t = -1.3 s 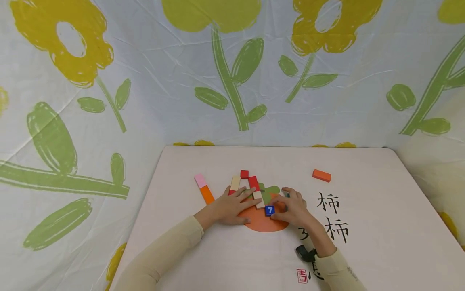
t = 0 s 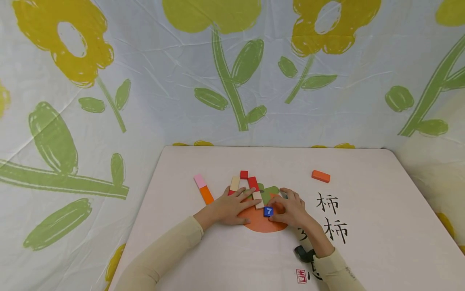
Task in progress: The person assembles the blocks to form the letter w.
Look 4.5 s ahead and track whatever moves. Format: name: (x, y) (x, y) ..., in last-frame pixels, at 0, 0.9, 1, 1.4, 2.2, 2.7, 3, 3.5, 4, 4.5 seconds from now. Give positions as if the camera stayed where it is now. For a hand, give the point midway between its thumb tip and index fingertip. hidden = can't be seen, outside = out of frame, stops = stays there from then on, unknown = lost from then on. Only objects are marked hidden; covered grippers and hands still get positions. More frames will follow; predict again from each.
long light blue block: (289, 205) (289, 205) (289, 205) (289, 205) (290, 208) (290, 208) (290, 208) (289, 201) (283, 196) (281, 199)

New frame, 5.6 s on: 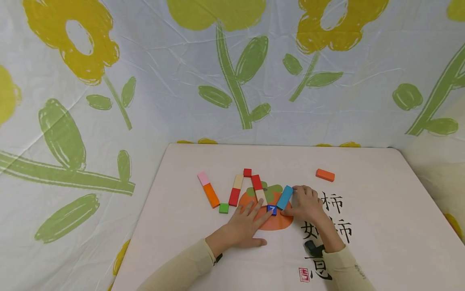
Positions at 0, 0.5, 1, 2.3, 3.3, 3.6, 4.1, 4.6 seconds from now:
coral orange rectangular block: (325, 175) (325, 175) (325, 175) (325, 174) (322, 174) (323, 174) (317, 174) (305, 176)

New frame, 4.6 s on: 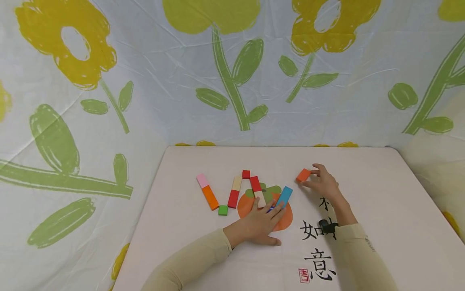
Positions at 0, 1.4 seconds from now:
coral orange rectangular block: (303, 176) (292, 182)
right hand: (311, 173) (298, 180)

